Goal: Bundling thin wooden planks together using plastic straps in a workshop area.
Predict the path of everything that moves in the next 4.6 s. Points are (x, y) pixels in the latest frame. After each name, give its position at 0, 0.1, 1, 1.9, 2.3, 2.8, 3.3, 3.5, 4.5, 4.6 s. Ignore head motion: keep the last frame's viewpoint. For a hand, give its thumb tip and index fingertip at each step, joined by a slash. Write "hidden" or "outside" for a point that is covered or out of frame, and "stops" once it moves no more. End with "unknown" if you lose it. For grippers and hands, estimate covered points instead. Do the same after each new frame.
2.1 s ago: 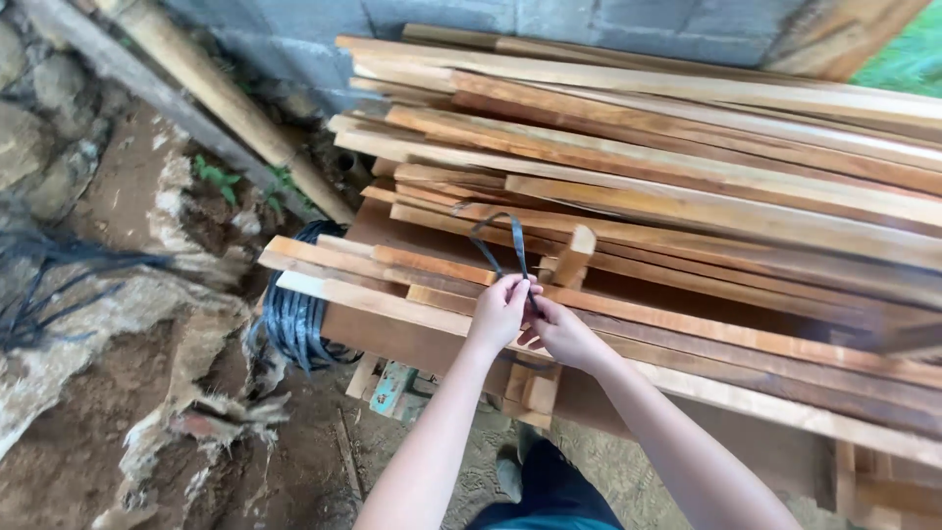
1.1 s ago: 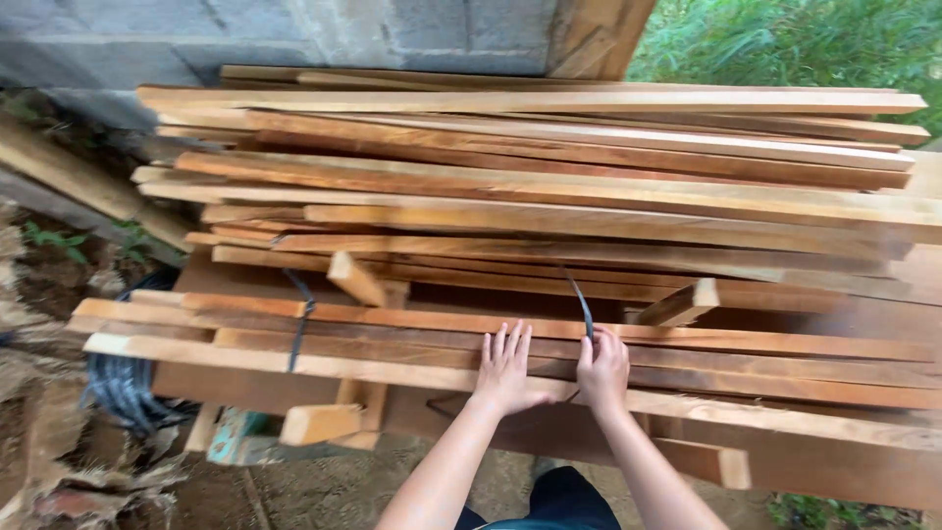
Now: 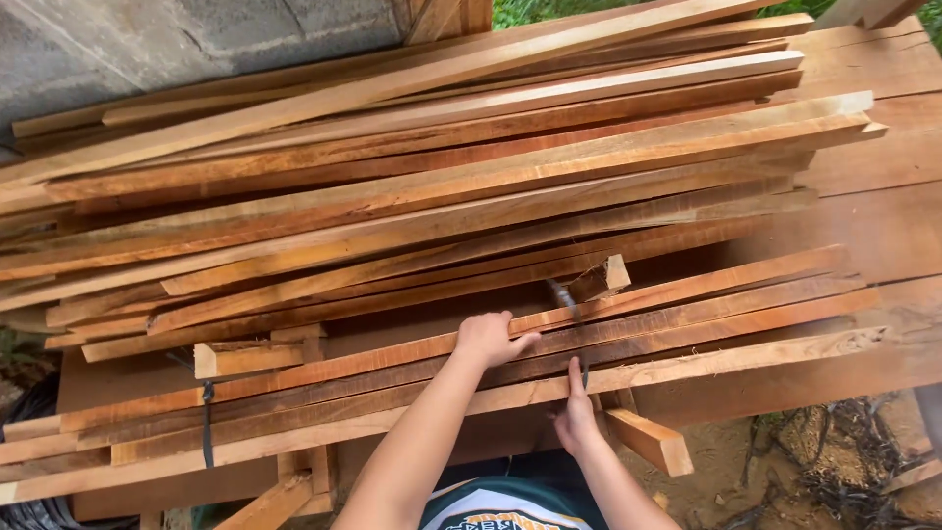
black plastic strap: (583, 361) (588, 350) (590, 352) (542, 423) (540, 412) (514, 317) (536, 409) (527, 385) (518, 359) (517, 359)
left hand: (539, 337)/(501, 331) (546, 323)/(508, 328) (553, 386)/(526, 307) (530, 399)/(532, 321) (515, 299)/(507, 317) (517, 325)/(502, 332) (511, 313)/(518, 317) (502, 308)/(510, 315) (513, 297)/(512, 320) (506, 295)/(514, 314)
right hand: (577, 363)/(555, 364) (574, 359)/(556, 360) (572, 357)/(553, 375) (546, 426)/(543, 429) (538, 389)/(532, 392) (529, 397)/(524, 406) (537, 425)/(544, 447) (529, 348)/(522, 374) (505, 325)/(497, 329) (509, 324)/(497, 325)

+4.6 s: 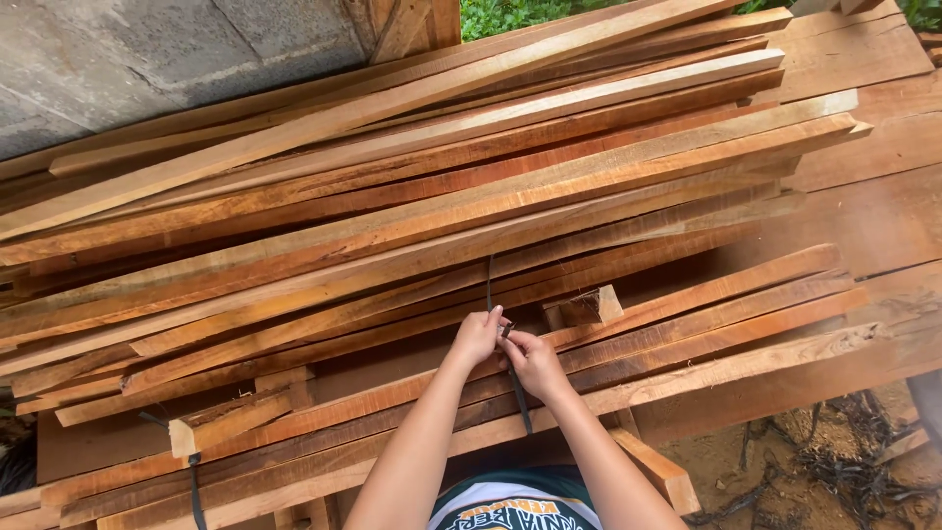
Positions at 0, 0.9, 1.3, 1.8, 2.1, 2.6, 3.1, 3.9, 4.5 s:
black plastic strap: (515, 377) (515, 381) (509, 361) (513, 374) (511, 367) (506, 352) (508, 367) stops
left hand: (501, 309)/(510, 328) (502, 343)/(506, 342) (497, 345)/(499, 340) (507, 344)/(503, 347) (506, 327)/(507, 340) (492, 318)/(504, 334) (488, 315)/(500, 330) (505, 351)/(506, 353) (498, 327)/(507, 345)
right hand: (505, 342)/(493, 344) (517, 334)/(507, 335) (505, 358)/(495, 338) (510, 366)/(504, 364) (509, 357)/(508, 348) (502, 339)/(493, 354) (512, 385)/(507, 384) stops

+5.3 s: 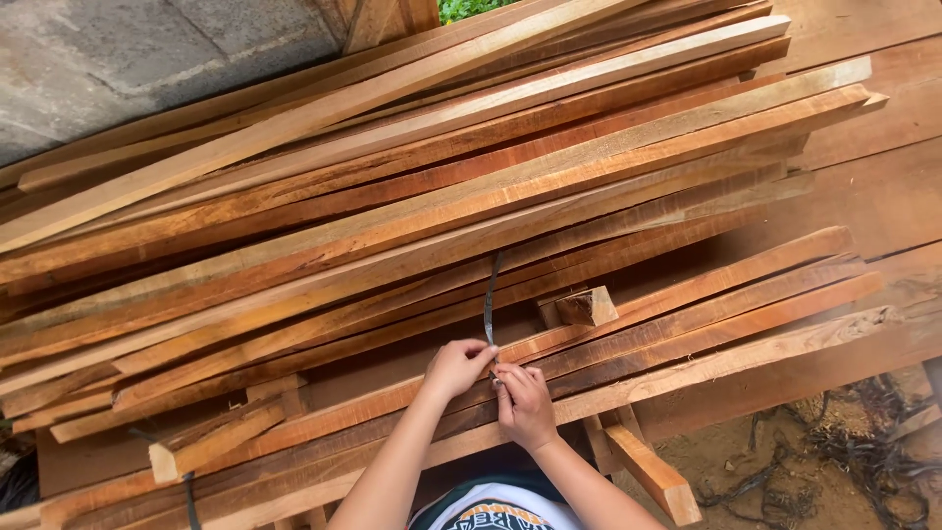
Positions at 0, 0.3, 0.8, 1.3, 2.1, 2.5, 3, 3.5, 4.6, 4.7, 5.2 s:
black plastic strap: (495, 371) (489, 373) (496, 361) (493, 339) (479, 337) (502, 365) (497, 375) stops
left hand: (496, 350)/(489, 351) (486, 350)/(486, 351) (486, 322)/(496, 340) (487, 327)/(495, 341) (476, 321)/(484, 333) (472, 333)/(476, 343) (467, 342)/(491, 327) (482, 342)/(485, 331) (482, 339)/(483, 331) (485, 341)/(485, 332) (483, 344)/(485, 339)
right hand: (496, 384)/(493, 375) (491, 378)/(486, 369) (497, 386)/(492, 377) (495, 344)/(491, 342) (476, 341)/(468, 342) (484, 333)/(489, 335) (482, 334)/(475, 338) (487, 333)/(477, 339) (485, 336)/(498, 325) (483, 341)/(491, 336) (493, 342)/(488, 338)

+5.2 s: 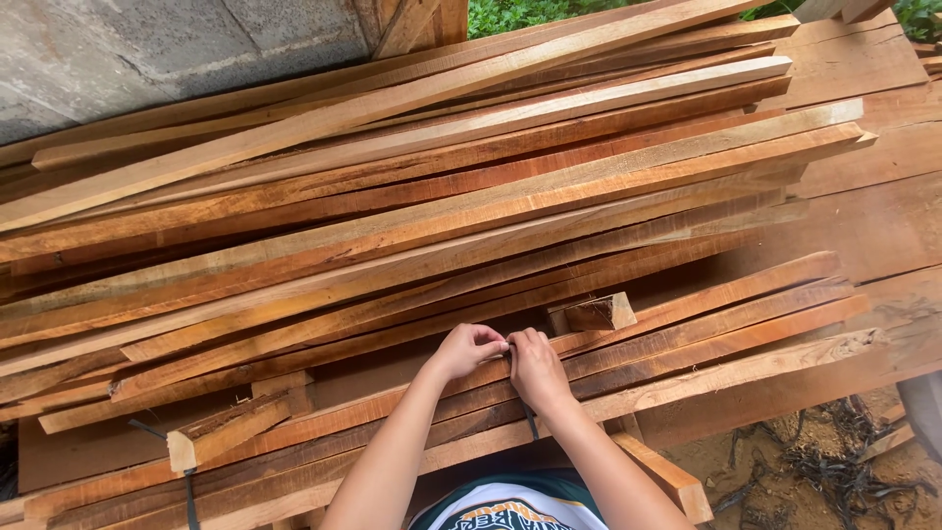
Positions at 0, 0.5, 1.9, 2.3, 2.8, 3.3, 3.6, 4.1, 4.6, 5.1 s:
left hand: (504, 350)/(505, 346) (506, 350)/(508, 347) (495, 331)/(495, 328) (514, 353)/(508, 350) (510, 360)/(505, 355) (508, 350)/(508, 350) (513, 353)/(510, 348) (520, 352)/(516, 348) (472, 375)/(443, 382) (479, 409)/(446, 364)
right hand: (515, 349)/(510, 344) (494, 366)/(514, 366) (506, 347)/(507, 354) (511, 333)/(513, 349) (498, 325)/(497, 339) (505, 328)/(509, 348) (504, 317)/(505, 338) (508, 318)/(508, 335) (496, 375)/(533, 357) (500, 407)/(525, 352)

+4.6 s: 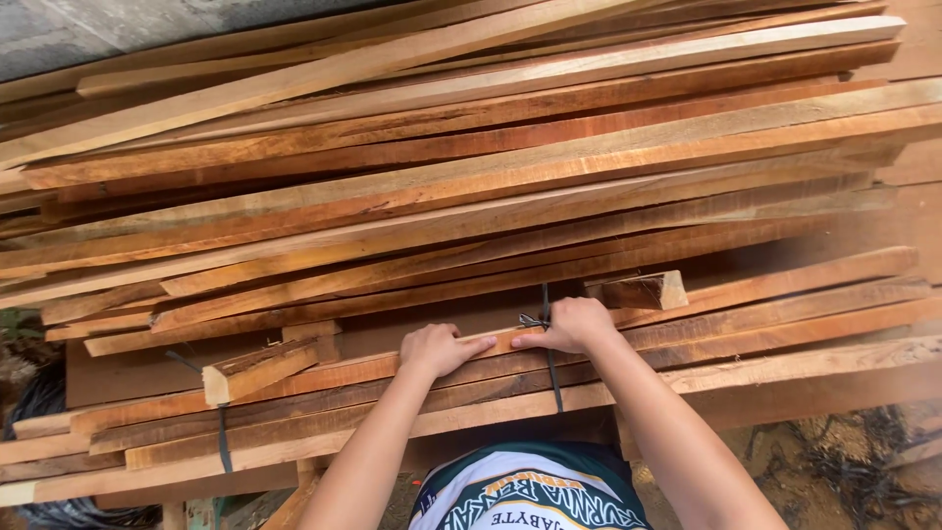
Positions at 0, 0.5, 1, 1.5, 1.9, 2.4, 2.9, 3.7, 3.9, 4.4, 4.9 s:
black plastic strap: (549, 353) (549, 353) (549, 353) (549, 353) (549, 353) (549, 353) (526, 334) (546, 343) (551, 363) (567, 429) hidden
bundle of thin wooden planks: (475, 378) (475, 378) (475, 378) (475, 378) (475, 378) (475, 378) (455, 375) (467, 380) (467, 377) (466, 412) (479, 413)
left hand: (490, 341)/(460, 347) (494, 376)/(464, 329) (481, 416)/(473, 351) (486, 417)/(461, 364) (486, 415)/(451, 363) (365, 421)/(386, 416) (349, 403)/(382, 386) (348, 417)/(382, 392) (351, 418)/(390, 389) (441, 463)/(448, 472) (459, 435)/(446, 387)
right hand: (514, 342)/(553, 328) (516, 374)/(545, 322) (530, 415)/(531, 346) (524, 421)/(529, 361) (494, 368)/(496, 348) (434, 350)/(490, 340) (427, 350)/(467, 338) (442, 365)/(480, 331) (444, 382)/(484, 335) (459, 442)/(497, 383) (525, 450)/(532, 373)

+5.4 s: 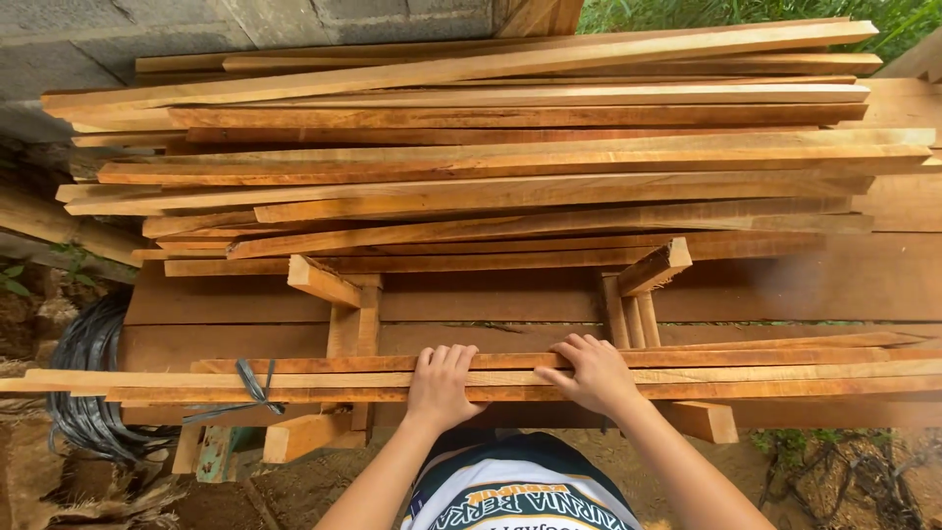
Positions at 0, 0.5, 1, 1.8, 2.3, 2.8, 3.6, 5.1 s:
black plastic strap: hidden hidden hidden (604, 395) (592, 395) (581, 369) (566, 323) (620, 354)
bundle of thin wooden planks: (493, 380) (502, 378) (500, 380) (507, 389) (501, 392) (494, 362) (486, 340) (526, 344)
left hand: (483, 404)/(473, 351) (494, 406)/(483, 345) (490, 407)/(484, 351) (500, 411)/(490, 348) (420, 371)/(453, 375) (427, 345)/(450, 346) (329, 308)/(351, 332) (509, 351)/(531, 356)
right hand: (541, 372)/(555, 353) (539, 365)/(550, 355) (541, 365)/(551, 357) (510, 349)/(532, 367) (475, 352)/(490, 369) (474, 326)/(498, 342) (383, 336)/(406, 323) (541, 305)/(567, 320)

